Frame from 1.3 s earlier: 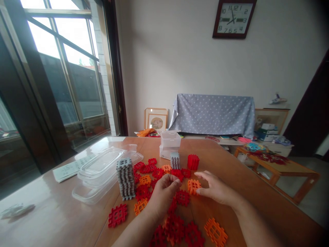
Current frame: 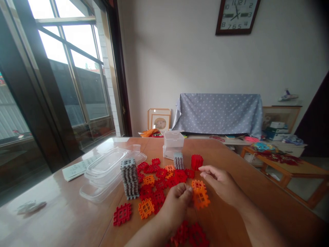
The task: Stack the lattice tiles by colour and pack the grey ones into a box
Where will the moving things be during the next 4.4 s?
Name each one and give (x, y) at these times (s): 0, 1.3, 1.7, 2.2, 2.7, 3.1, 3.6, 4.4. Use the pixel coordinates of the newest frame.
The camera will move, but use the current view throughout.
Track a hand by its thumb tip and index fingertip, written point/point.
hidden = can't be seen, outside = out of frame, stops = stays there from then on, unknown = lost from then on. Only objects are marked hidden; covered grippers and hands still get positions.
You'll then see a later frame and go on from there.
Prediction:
orange lattice tile: (201, 198) (198, 185) (199, 186) (199, 184) (199, 185) stops
left hand: (195, 188)/(194, 198) (185, 179)/(183, 183) (185, 180)/(183, 183) (185, 179)/(183, 183) (185, 179)/(183, 183) (184, 179)/(182, 183) (170, 174)/(168, 174) (168, 194)/(171, 195)
right hand: (203, 174)/(199, 169) (201, 190)/(198, 178) (202, 194)/(197, 175) (201, 193)/(194, 174) (200, 193)/(195, 175) (199, 190)/(196, 173) (196, 179)/(192, 172) (179, 210)/(173, 202)

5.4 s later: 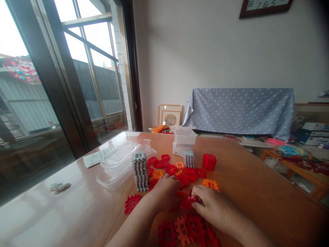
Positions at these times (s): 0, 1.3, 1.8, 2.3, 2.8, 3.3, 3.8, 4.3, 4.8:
orange lattice tile: hidden (189, 174) (199, 176) (193, 174) (197, 178) (215, 177) (212, 184) stops
left hand: (180, 201)/(182, 196) (179, 178)/(183, 178) (193, 182)/(189, 172) (190, 178)/(185, 169) (192, 179)/(185, 178) (191, 175)/(186, 175) (188, 173)/(184, 175) (184, 169)/(180, 172) (184, 169)/(180, 171)
right hand: (196, 203)/(198, 205) (199, 179)/(196, 185) (204, 176)/(201, 172) (196, 186)/(198, 169) (200, 189)/(196, 170) (217, 183)/(213, 170) (219, 190)/(214, 176) (202, 228)/(190, 200) (194, 215)/(183, 194)

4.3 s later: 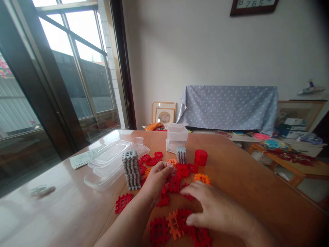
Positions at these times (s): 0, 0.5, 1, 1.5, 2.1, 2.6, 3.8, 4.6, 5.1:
orange lattice tile: (174, 224) (174, 224) (174, 225) (169, 205) (181, 176) (183, 172) (198, 174) (199, 182) (199, 182)
left hand: (174, 166)/(171, 169) (174, 166)/(171, 168) (176, 166)/(171, 169) (177, 167)/(172, 170) (180, 171)/(180, 177) (179, 174)/(175, 173) (189, 180)/(186, 180) (184, 174)/(180, 177) (171, 163)/(169, 170)
right hand: (191, 221)/(180, 195) (184, 210)/(174, 190) (180, 228)/(178, 221) (175, 211)/(175, 216) (191, 178)/(183, 172) (193, 180)/(189, 163) (199, 179)/(194, 162) (208, 184)/(200, 165) (191, 186)/(183, 175)

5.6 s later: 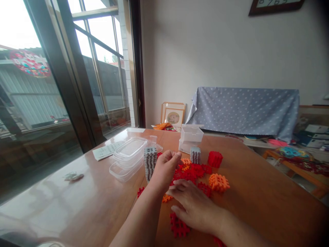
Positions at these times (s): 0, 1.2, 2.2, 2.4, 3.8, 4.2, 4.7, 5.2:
orange lattice tile: (167, 198) (203, 173) (224, 172) (223, 175) (219, 178) stops
left hand: (181, 153)/(180, 162) (196, 161)/(196, 168) (199, 165)/(196, 170) (198, 164)/(195, 169) (198, 164)/(195, 169) (178, 150)/(178, 157) (163, 145)/(167, 153) (154, 142)/(158, 150)
right hand: (175, 207)/(167, 197) (212, 167)/(204, 170) (225, 178)/(221, 164) (226, 182)/(221, 168) (223, 184)/(219, 164) (218, 171)/(215, 163) (176, 179)/(167, 171) (173, 184)/(171, 179)

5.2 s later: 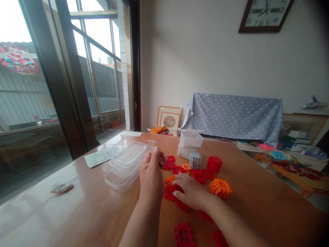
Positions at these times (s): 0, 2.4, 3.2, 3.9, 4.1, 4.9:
orange lattice tile: (186, 167) (186, 167) (180, 176) (196, 194) (201, 194) (210, 189)
orange lattice tile: (170, 181) (176, 190) (176, 190) hidden hidden hidden
left hand: (159, 149)/(163, 157) (166, 151)/(171, 159) (172, 153)/(176, 162) (195, 172)/(193, 177) (197, 187)/(194, 181) (206, 184)/(199, 181)
right hand: (176, 193)/(173, 188) (182, 166)/(179, 164) (184, 175)/(183, 176) (205, 188)/(200, 189) (208, 189)/(203, 190) (208, 199)/(202, 178)

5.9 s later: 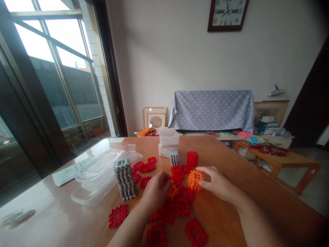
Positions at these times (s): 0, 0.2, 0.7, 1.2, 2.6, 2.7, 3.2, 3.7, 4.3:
orange lattice tile: (173, 190) (173, 191) (170, 187) (170, 189) (173, 199) (173, 205) (174, 193) (175, 181) (197, 173)
left hand: (172, 181)/(170, 183) (170, 183)/(169, 183) (172, 195)/(169, 184) (168, 188)/(169, 183) (175, 182)/(171, 175) (175, 183)/(171, 176) (180, 219)/(179, 202) (177, 181)/(175, 184) (172, 173)/(171, 179)
right hand: (202, 182)/(196, 169) (202, 182)/(196, 168) (199, 174)/(195, 164) (198, 171)/(195, 164) (183, 199)/(174, 184) (183, 197)/(174, 183) (187, 182)/(182, 175) (182, 193)/(177, 171) (201, 176)/(196, 165)

